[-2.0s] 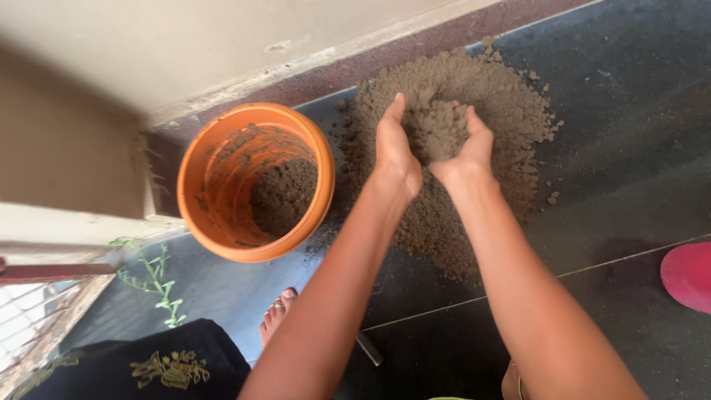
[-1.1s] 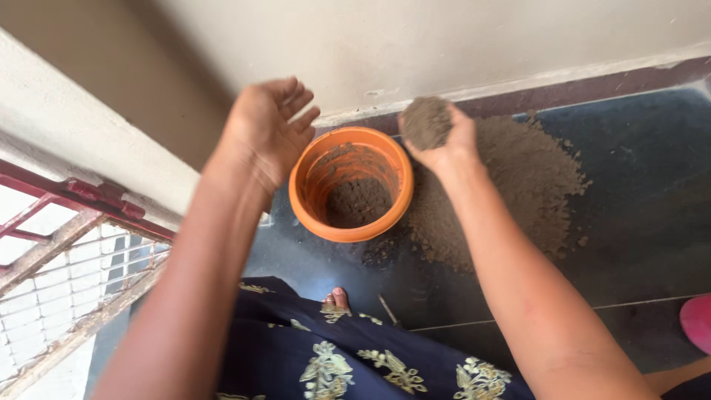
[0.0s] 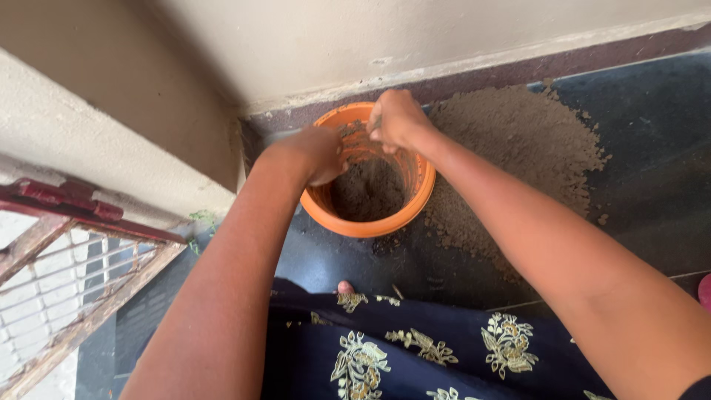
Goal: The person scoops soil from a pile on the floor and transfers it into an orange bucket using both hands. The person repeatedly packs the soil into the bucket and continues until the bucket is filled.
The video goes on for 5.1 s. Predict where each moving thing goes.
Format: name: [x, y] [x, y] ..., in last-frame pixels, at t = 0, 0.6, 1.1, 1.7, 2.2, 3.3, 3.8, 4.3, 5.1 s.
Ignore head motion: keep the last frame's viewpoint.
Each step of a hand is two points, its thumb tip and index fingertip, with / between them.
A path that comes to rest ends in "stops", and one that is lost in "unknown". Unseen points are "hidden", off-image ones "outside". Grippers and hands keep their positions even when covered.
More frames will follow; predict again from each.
left hand: [342, 170]/[335, 161] [330, 174]/[323, 164] [308, 172]/[322, 143] [299, 182]/[303, 163] [298, 183]/[302, 158] [304, 177]/[310, 140] [299, 173]/[307, 140] [302, 177]/[301, 149] [307, 181]/[308, 152]
right hand: [375, 131]/[373, 132] [367, 154]/[371, 155] [387, 205]/[387, 206] [363, 215]/[336, 215] [388, 208]/[381, 211] [365, 206]/[340, 203] [374, 224]/[343, 224] [379, 210]/[378, 209] [374, 203]/[364, 191]

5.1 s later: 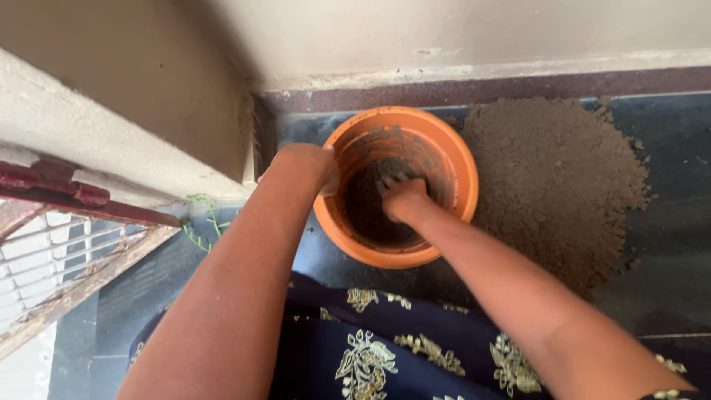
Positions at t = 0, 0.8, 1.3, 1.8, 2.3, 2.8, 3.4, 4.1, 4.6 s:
handful of brown soil: hidden hidden hidden hidden hidden [547, 160] [447, 146] hidden hidden
left hand: [322, 175]/[327, 140] [323, 177]/[318, 140] [364, 161]/[351, 156] [354, 166]/[343, 157] [358, 159]/[349, 150] [338, 167]/[335, 154] [333, 139]/[341, 128] [318, 179]/[324, 174] [310, 192]/[316, 181]
right hand: [389, 202]/[379, 186] [385, 215]/[381, 212] [534, 146]/[553, 124] [470, 182]/[485, 158] [477, 181]/[499, 158] [527, 162]/[541, 147] [427, 127]/[425, 120] [382, 161]/[378, 141] [376, 175]/[361, 151]

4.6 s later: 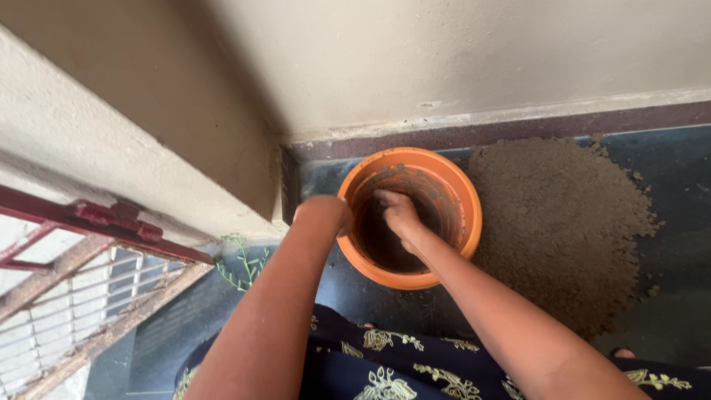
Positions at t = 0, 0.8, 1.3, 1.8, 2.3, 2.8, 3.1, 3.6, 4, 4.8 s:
left hand: [332, 231]/[336, 221] [324, 226]/[339, 195] [324, 232]/[337, 196] [328, 235]/[340, 196] [327, 238]/[339, 196] [328, 239]/[336, 193] [330, 238]/[337, 189] [327, 238]/[339, 189] [326, 236]/[338, 188] [331, 225]/[339, 183]
right hand: [389, 214]/[374, 193] [374, 213]/[379, 176] [381, 216]/[381, 177] [387, 251]/[368, 232] [406, 237]/[394, 233] [403, 246]/[398, 249] [414, 250]/[410, 252] [394, 241]/[371, 231] [418, 241]/[409, 234] [395, 206]/[398, 207]

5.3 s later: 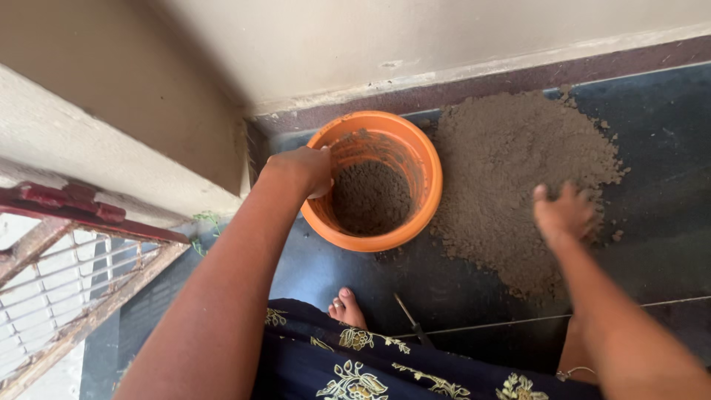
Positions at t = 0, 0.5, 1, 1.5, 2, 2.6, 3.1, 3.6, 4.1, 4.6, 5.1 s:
handful of brown soil: hidden hidden hidden hidden hidden hidden [518, 180] [557, 108] hidden hidden hidden
left hand: [316, 174]/[324, 145] [343, 169]/[347, 160] [403, 166]/[402, 150] [363, 181]/[365, 166] [363, 187]/[361, 175] [364, 187]/[364, 170] [355, 190]/[349, 178] [354, 185]/[352, 175] [363, 184]/[359, 168] [514, 173]/[492, 131] [486, 174]/[466, 146]
right hand: [533, 188]/[569, 177] [578, 165]/[566, 170] [526, 263]/[499, 257] [523, 236]/[496, 231] [510, 145]/[512, 149] [537, 218]/[560, 237] [511, 176]/[533, 179] [537, 108]/[541, 104] [577, 100]/[572, 91] [531, 166]/[540, 156] [543, 171]/[553, 157]

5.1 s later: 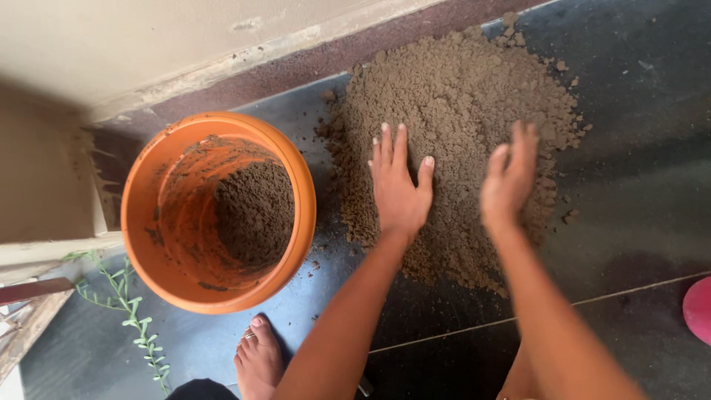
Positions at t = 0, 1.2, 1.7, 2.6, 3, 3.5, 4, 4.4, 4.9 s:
handful of brown soil: hidden [499, 122] [359, 134] [263, 156] [253, 162] hidden hidden hidden hidden
left hand: [429, 158]/[400, 122] [386, 109]/[367, 91] [171, 187]/[181, 191] [141, 247]/[154, 224] [168, 245]/[178, 214] [174, 237]/[173, 224] [178, 259]/[165, 235] [180, 257]/[175, 236] [182, 256]/[177, 236]
right hand: [505, 142]/[519, 120] [545, 108]/[529, 86] [402, 105]/[359, 88] [268, 172]/[264, 161] [256, 185]/[263, 168] [249, 217]/[261, 203] [292, 228]/[264, 212] [276, 245]/[258, 231] [287, 210]/[268, 185]

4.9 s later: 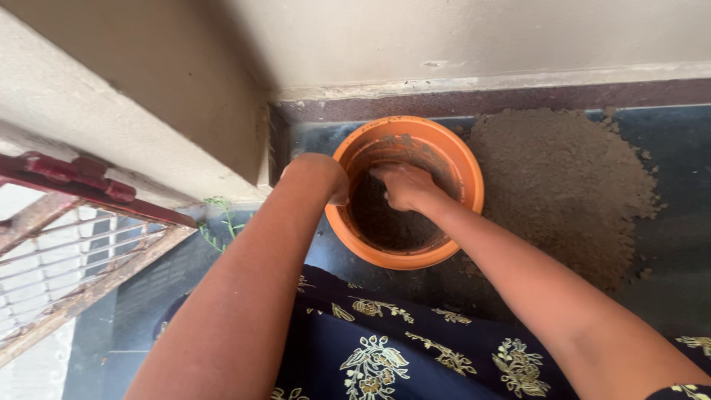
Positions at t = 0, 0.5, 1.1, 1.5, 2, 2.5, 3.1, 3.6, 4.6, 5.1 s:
handful of brown soil: hidden hidden hidden hidden hidden hidden hidden hidden [538, 170] [541, 113]
left hand: [335, 200]/[324, 187] [334, 196]/[325, 180] [347, 198]/[351, 152] [370, 201]/[380, 155] [349, 204]/[367, 172] [409, 201]/[428, 173] [504, 159]/[486, 144] [499, 167]/[488, 144] [551, 112]/[528, 114] [364, 81]/[332, 68]
right hand: [390, 198]/[376, 176] [392, 231]/[371, 221] [534, 106]/[531, 88] [460, 270]/[453, 246] [487, 193]/[480, 185] [491, 185]/[496, 162] [572, 165]/[572, 151] [550, 175]/[555, 161] [563, 157]/[557, 140] [572, 97]/[551, 77]

